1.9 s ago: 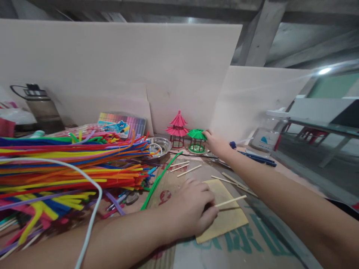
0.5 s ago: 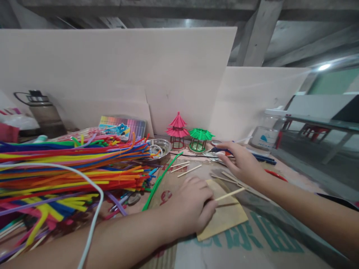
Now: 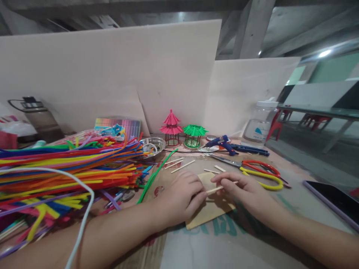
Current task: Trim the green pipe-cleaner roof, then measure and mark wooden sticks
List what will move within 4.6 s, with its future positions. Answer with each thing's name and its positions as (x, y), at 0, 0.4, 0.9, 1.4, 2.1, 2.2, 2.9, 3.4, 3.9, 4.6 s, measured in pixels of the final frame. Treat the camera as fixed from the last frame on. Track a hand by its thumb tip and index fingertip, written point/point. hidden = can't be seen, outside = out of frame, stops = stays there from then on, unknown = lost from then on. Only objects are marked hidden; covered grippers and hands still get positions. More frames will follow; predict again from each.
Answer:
pink two-tier miniature pagoda: (171, 127) (171, 127) (171, 127) (171, 127) (171, 127) (171, 127) (171, 127) (171, 127) (155, 127) (156, 124)
thin wooden stick: (220, 188) (226, 184) hidden hidden hidden hidden hidden hidden hidden hidden
left hand: (207, 193)/(203, 201) (207, 200)/(207, 195) (206, 202)/(207, 195) stops
right hand: (219, 179)/(212, 181) (222, 178)/(220, 191) (204, 146)/(202, 136) (203, 130)/(202, 129) (202, 132)/(201, 130) (200, 134)/(199, 131) (195, 138)/(197, 132) (175, 156)/(176, 152) (167, 150)/(168, 146) (194, 135)/(191, 131)

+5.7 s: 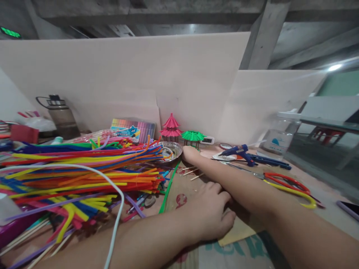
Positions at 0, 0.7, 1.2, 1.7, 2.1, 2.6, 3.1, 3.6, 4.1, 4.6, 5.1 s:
thin wooden stick: hidden hidden (316, 227) (269, 202) (263, 206) (265, 201) (262, 198) (263, 199) (264, 198) (262, 202) (268, 193)
left hand: (235, 215)/(231, 207) (235, 216)/(232, 207) (237, 217)/(236, 206) (240, 217)/(240, 206) (239, 217)/(241, 208) (241, 213)/(242, 209) (251, 214)/(250, 217) (249, 210)/(250, 216) (256, 220)/(252, 218) (251, 211)/(250, 221) (246, 211)/(245, 217)
right hand: (180, 157)/(181, 153) (208, 162)/(211, 166) (290, 191)/(285, 217) (255, 196)/(260, 214) (250, 201)/(255, 217) (253, 196)/(256, 204) (258, 196)/(254, 196) (260, 199)/(255, 198) (263, 200)/(259, 199) (259, 199)/(256, 200) (262, 188)/(260, 194)

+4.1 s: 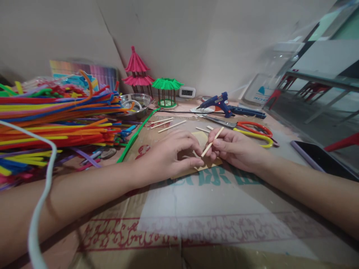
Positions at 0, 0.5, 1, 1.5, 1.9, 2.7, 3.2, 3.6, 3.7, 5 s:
thin wooden stick: (213, 141) (211, 145) (220, 137) (214, 146) (211, 145) (180, 119) (174, 116) (167, 122) stops
thin wooden stick: (203, 129) (203, 129) (203, 129) (203, 129) (203, 129) (203, 129) (203, 129) (208, 134) (208, 134) (208, 144)
yellow sandpaper sheet: (199, 155) (199, 155) (199, 155) (199, 155) (199, 155) (199, 155) (199, 155) (203, 165) stops
left hand: (203, 162)/(201, 161) (200, 155)/(199, 163) (197, 155)/(196, 161) (194, 166)/(198, 153) (192, 166)/(198, 153) (186, 138)/(178, 141) (181, 136)/(179, 135) (196, 168)/(198, 157) (196, 167)/(199, 157) (197, 150)/(193, 146)
right hand: (212, 143)/(212, 143) (210, 143)/(210, 145) (217, 132)/(216, 140) (208, 145)/(211, 153) (208, 143)/(208, 151) (211, 134)/(205, 130) (213, 136)/(209, 133) (216, 134)/(215, 136) (215, 134)/(214, 137) (214, 145)/(209, 148)

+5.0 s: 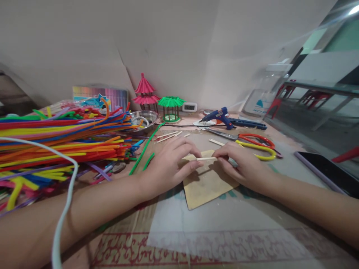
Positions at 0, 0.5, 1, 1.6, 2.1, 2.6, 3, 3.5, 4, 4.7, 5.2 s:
thin wooden stick: (212, 158) (224, 160) (231, 146) (224, 174) (223, 166) (222, 167) (217, 167) (222, 165) (220, 159) (221, 159) (219, 165)
left hand: (202, 163)/(199, 159) (204, 168)/(197, 169) (207, 187)/(223, 175) (197, 177)/(205, 170) (203, 183)/(204, 169) (200, 178)/(207, 166) (200, 181)/(207, 170) stops
right hand: (218, 158)/(214, 161) (218, 162)/(212, 162) (223, 143)/(220, 150) (216, 171)/(217, 182) (213, 166)/(218, 174) (213, 166)/(215, 175) (211, 166)/(212, 175) (211, 163)/(212, 173) (211, 162)/(213, 173) (211, 161)/(214, 172) (210, 164)/(211, 177)

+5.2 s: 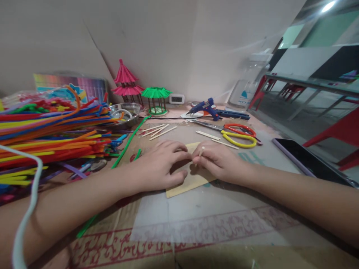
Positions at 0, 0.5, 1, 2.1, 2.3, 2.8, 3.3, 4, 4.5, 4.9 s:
thin wooden stick: (200, 155) (201, 156) (230, 201) (203, 150) (204, 151) (202, 148) (205, 145) (203, 149) (205, 148) (207, 145)
yellow sandpaper sheet: (191, 170) (191, 170) (189, 162) (191, 168) stops
left hand: (185, 173)/(192, 163) (185, 173)/(193, 162) (185, 166)/(189, 155) (185, 170)/(192, 160) (185, 170)/(192, 161) (184, 170)/(192, 162) (191, 161)/(191, 160) (192, 164)/(191, 165) stops
right hand: (194, 156)/(196, 168) (194, 154)/(197, 166) (216, 193)/(235, 221) (198, 151)/(199, 158) (197, 150)/(199, 159) (196, 150)/(198, 159) (200, 148)/(201, 149) (199, 154)/(197, 153) (201, 147)/(199, 154) (199, 146)/(202, 154)

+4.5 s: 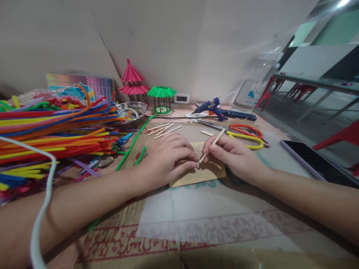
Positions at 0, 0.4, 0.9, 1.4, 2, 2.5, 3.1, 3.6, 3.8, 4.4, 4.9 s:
thin wooden stick: (211, 147) (214, 145) (208, 154) (205, 154) (206, 144) (207, 149) (206, 142) (202, 146) (203, 139) (208, 149) (208, 149)
yellow sandpaper sheet: (197, 166) (197, 166) (197, 166) (197, 166) (198, 158) stops
left hand: (199, 165)/(197, 166) (198, 164)/(199, 165) (196, 172)/(198, 160) (194, 172)/(195, 161) (191, 168)/(194, 155) (191, 169)/(194, 157) (190, 169)/(193, 155) (184, 170)/(192, 156) (186, 169)/(192, 156) (196, 164)/(194, 165) (198, 166)/(197, 166)
right hand: (207, 146)/(205, 153) (205, 145)/(207, 154) (202, 157)/(202, 165) (200, 159)/(202, 168) (203, 147)/(204, 155) (203, 150)/(202, 158) (204, 145)/(202, 152) (199, 147)/(199, 155) (202, 145)/(201, 151) (202, 153)/(206, 152) (204, 152)/(203, 153)

